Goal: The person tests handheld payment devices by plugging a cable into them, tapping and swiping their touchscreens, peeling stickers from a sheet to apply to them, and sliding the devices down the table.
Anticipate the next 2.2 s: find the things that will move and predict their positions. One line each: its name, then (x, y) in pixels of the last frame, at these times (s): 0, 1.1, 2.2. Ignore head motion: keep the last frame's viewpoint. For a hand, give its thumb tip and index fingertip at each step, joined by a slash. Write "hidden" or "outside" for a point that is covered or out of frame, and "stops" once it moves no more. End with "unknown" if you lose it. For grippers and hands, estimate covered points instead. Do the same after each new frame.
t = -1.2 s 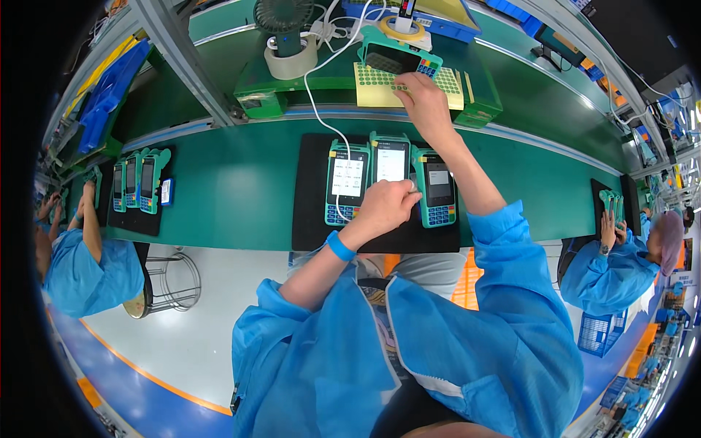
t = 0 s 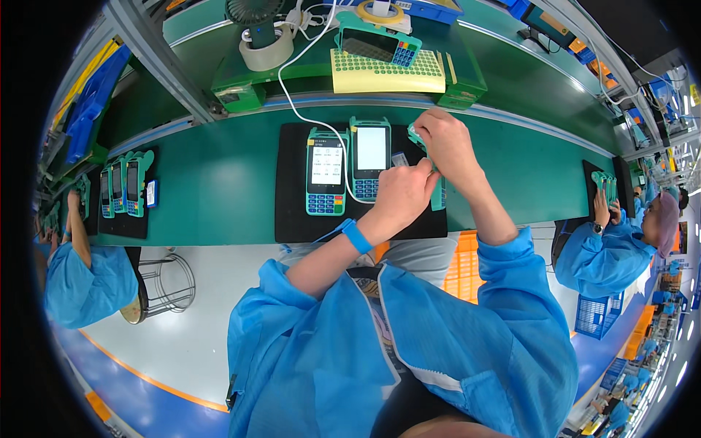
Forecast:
white cable: (323, 125) (317, 157) (299, 140)
left hand: (438, 175)/(424, 177) (227, 171)/(237, 161) (357, 177)/(352, 189)
right hand: (420, 130)/(419, 122) (418, 190)/(428, 153) (362, 208)/(387, 155)

